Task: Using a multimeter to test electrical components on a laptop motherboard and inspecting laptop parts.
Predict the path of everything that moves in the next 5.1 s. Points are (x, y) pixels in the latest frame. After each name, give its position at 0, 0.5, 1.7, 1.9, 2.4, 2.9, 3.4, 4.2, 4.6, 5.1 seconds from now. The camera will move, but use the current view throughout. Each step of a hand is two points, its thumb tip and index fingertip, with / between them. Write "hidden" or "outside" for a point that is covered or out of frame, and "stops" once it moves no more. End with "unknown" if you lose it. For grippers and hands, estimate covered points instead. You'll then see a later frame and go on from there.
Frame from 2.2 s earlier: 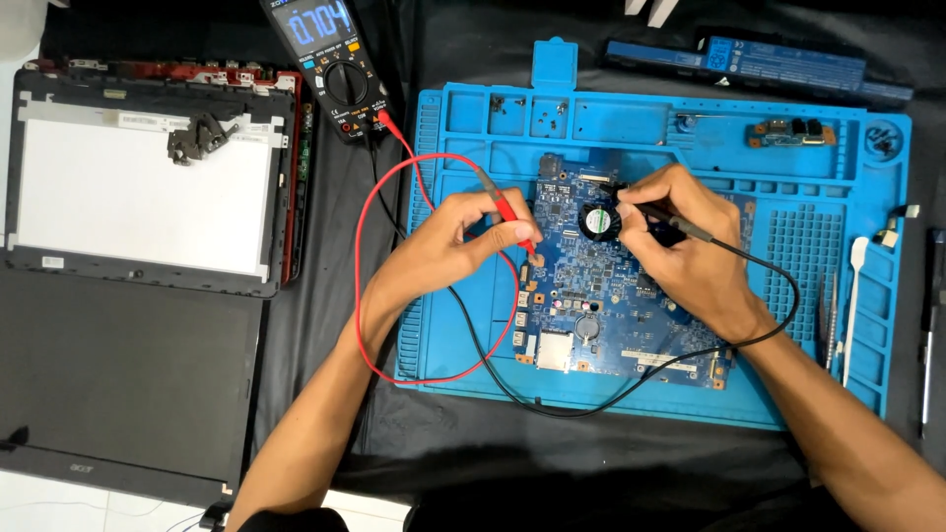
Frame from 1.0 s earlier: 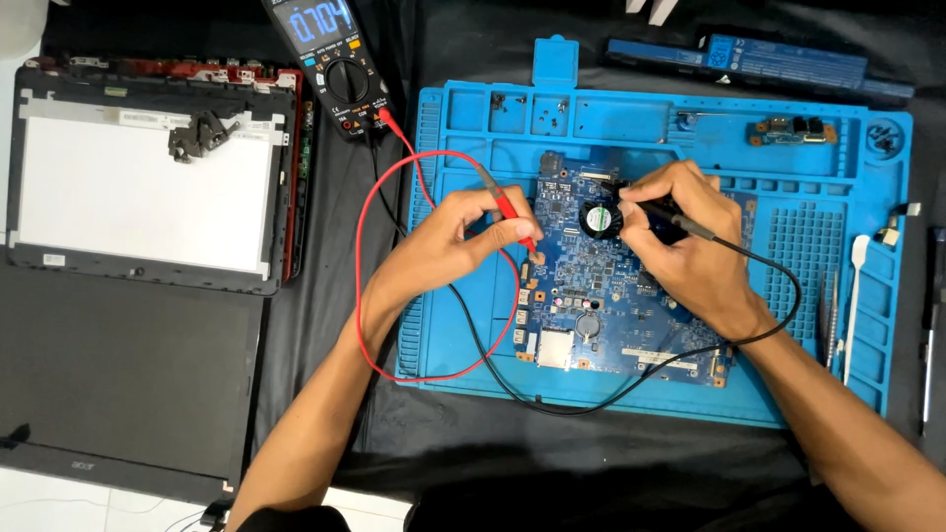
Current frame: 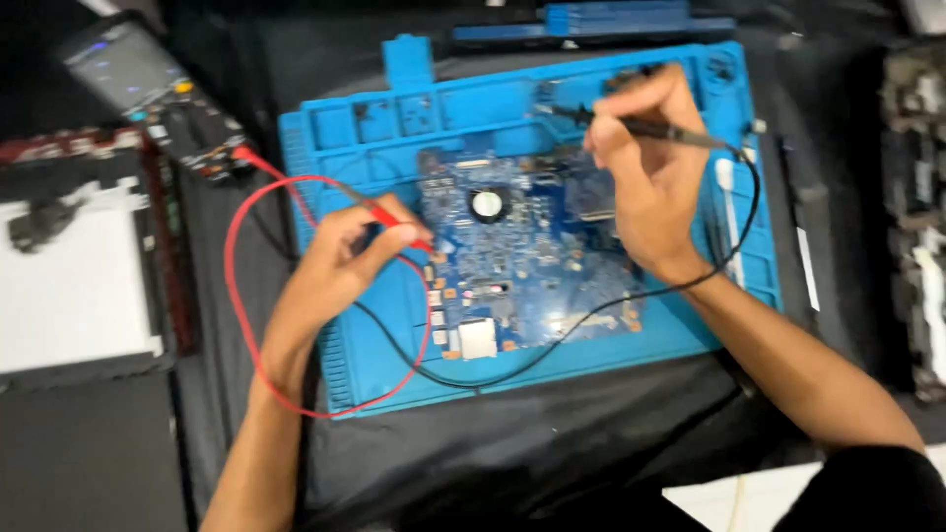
red multimeter probe: (384, 216) (376, 213) (374, 213) (373, 214) (374, 211) (374, 212) (376, 211) (499, 222) (584, 199) (581, 205)
black multimeter probe: (645, 129) (693, 207) (686, 255) (693, 243) stops
left hand: (417, 235)/(425, 244) (408, 228)/(417, 237) (403, 227)/(412, 237) (404, 228)/(412, 238) (406, 228)/(414, 237) (406, 227)/(414, 236) (407, 227)/(415, 236) (541, 240)/(549, 234) (610, 221)/(611, 214) (612, 228)/(606, 219)
right hand: (599, 121)/(615, 125) (657, 215)/(653, 197) (637, 257)/(644, 242) (642, 252)/(650, 240) stops

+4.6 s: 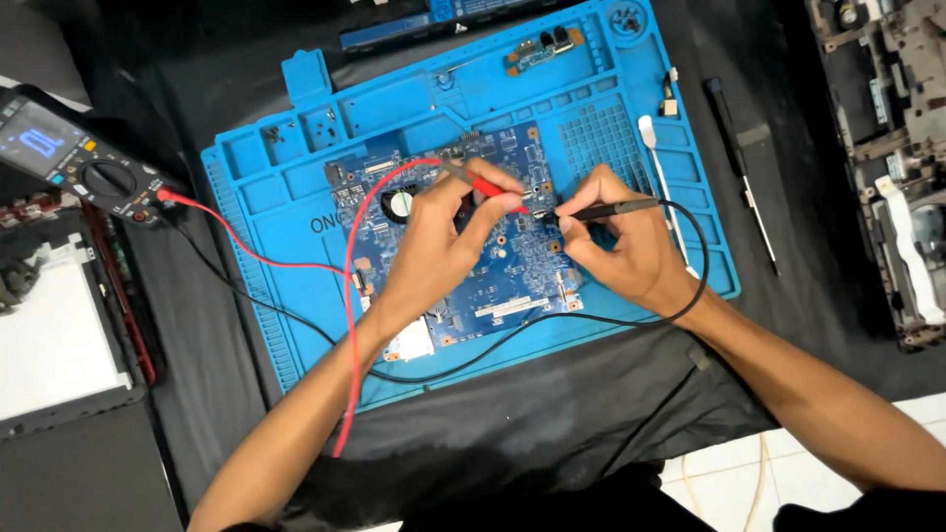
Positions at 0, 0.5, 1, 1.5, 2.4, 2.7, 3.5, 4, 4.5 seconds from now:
red multimeter probe: (485, 186) (484, 193) (487, 197) (467, 217) (431, 273) (432, 273) (423, 272) (430, 276) (456, 315)
black multimeter probe: (605, 210) (609, 209) (607, 212) (605, 219) (564, 255) (562, 254) (555, 260) (555, 260) (553, 268)
left hand: (513, 203)/(515, 196) (517, 210)/(511, 203) (515, 211)/(511, 210) (496, 232)/(495, 219) (462, 274)/(457, 265) (460, 275)/(458, 266) (456, 269)/(448, 262) (462, 275)/(454, 267) (469, 297)/(470, 279)
right hand: (564, 230)/(567, 217) (565, 229)/(571, 216) (565, 232)/(567, 217) (567, 230)/(568, 213) (530, 269)/(532, 250) (528, 269)/(530, 251) (524, 272)/(526, 255) stops

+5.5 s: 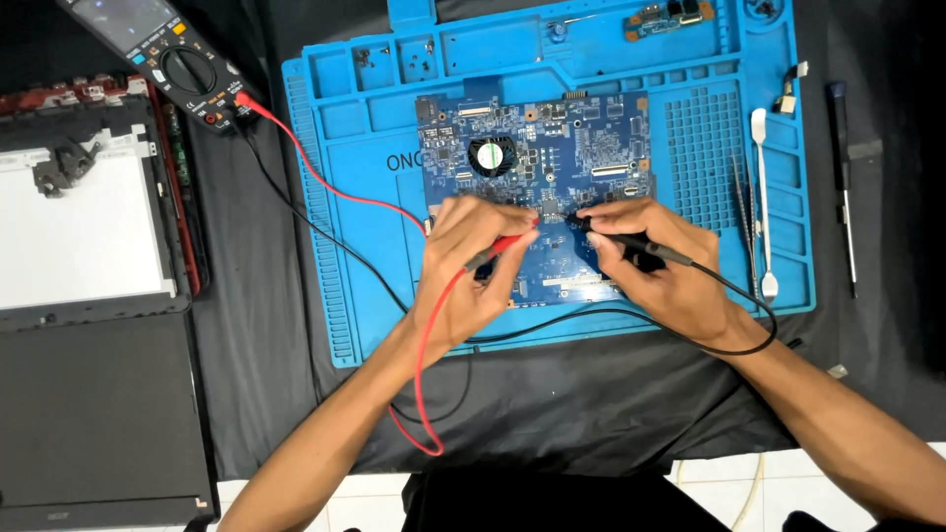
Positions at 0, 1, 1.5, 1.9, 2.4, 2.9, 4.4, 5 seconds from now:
red multimeter probe: (501, 245) (517, 274) (518, 271) (517, 271) (516, 271) (504, 247) (520, 272) (518, 270)
black multimeter probe: (637, 242) (636, 241) (635, 241) (636, 242) (634, 242) (637, 250) (622, 262) (621, 260)

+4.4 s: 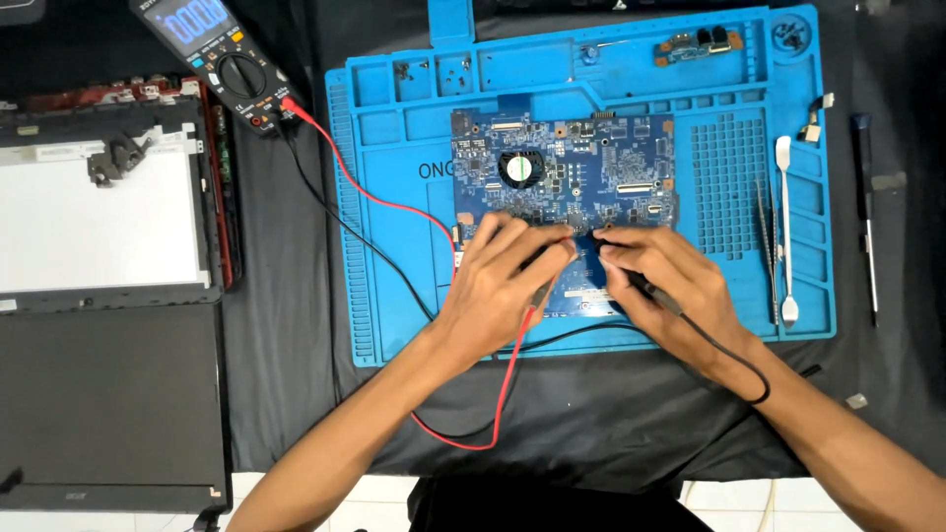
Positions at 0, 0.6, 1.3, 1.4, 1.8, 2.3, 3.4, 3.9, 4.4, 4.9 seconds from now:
red multimeter probe: (544, 287) (542, 285) (521, 241) (524, 244) (528, 245) stops
black multimeter probe: (645, 284) (644, 282) (673, 275) (666, 281) (662, 281) (659, 283) (645, 302) stops
left hand: (550, 277)/(566, 253) (553, 272)/(564, 252) (555, 250)/(557, 239) (555, 254)/(558, 246) (557, 259)/(559, 252) stops
right hand: (608, 270)/(610, 255) (607, 268)/(610, 253) (621, 277)/(635, 260) (617, 283)/(631, 270) (613, 283)/(627, 272) (611, 285)/(622, 274) (603, 293)/(612, 284) stops

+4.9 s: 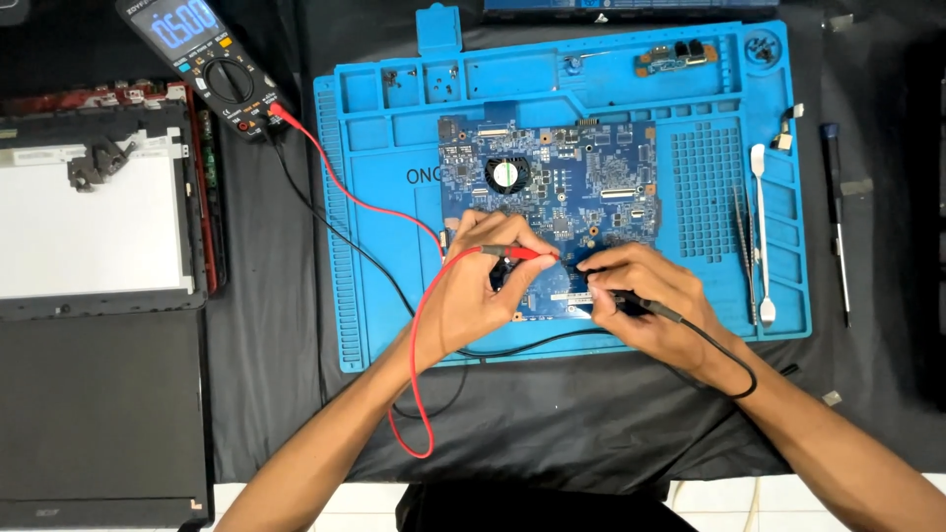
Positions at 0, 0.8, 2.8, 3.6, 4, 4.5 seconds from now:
red multimeter probe: (519, 253) (525, 268) (531, 281) (396, 192) (401, 215) (408, 218)
black multimeter probe: (634, 299) (660, 242) (649, 249) stops
left hand: (549, 266)/(543, 258) (556, 277)/(546, 275) (555, 286)/(548, 280) (442, 201)/(442, 190) (427, 216)/(431, 214) (429, 218)/(434, 217)
right hand: (590, 293)/(600, 282) (617, 258)/(623, 241) (605, 267)/(614, 252) (609, 261)/(616, 244) stops

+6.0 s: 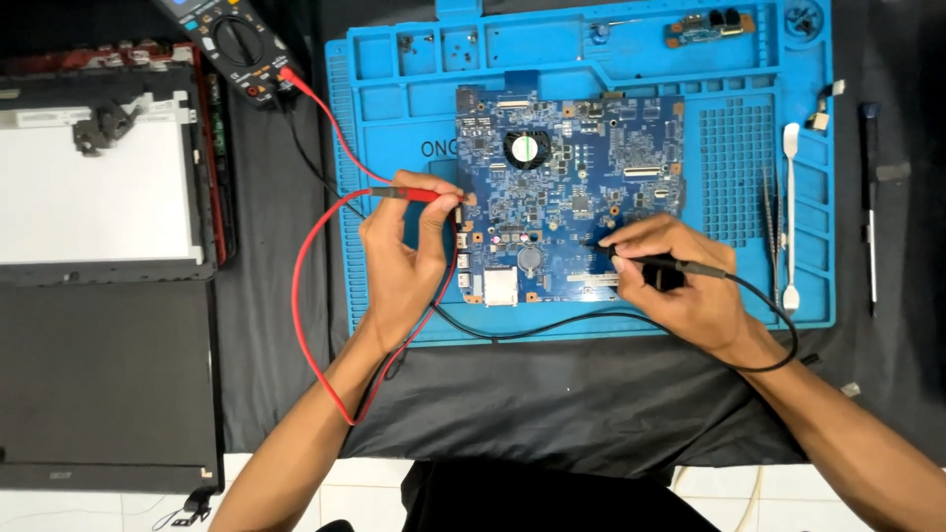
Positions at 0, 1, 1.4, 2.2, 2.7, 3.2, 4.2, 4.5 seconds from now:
red multimeter probe: (417, 194) (414, 188) (396, 186) outside outside (268, 38) stops
black multimeter probe: (665, 263) (662, 260) (650, 302) outside outside (279, 25) stops
left hand: (445, 191)/(451, 191) (438, 190)/(446, 192) (424, 192)/(426, 183) (142, 139)/(251, 158) (136, 151)/(78, 118) (185, 149)/(124, 94) (581, 170)/(579, 123) (585, 158)/(569, 109)
right hand: (614, 266)/(628, 252) (611, 262)/(622, 251) (612, 274)/(605, 276) outside outside (307, 65)/outside (760, 156)/(785, 163) (774, 154)/(796, 161)

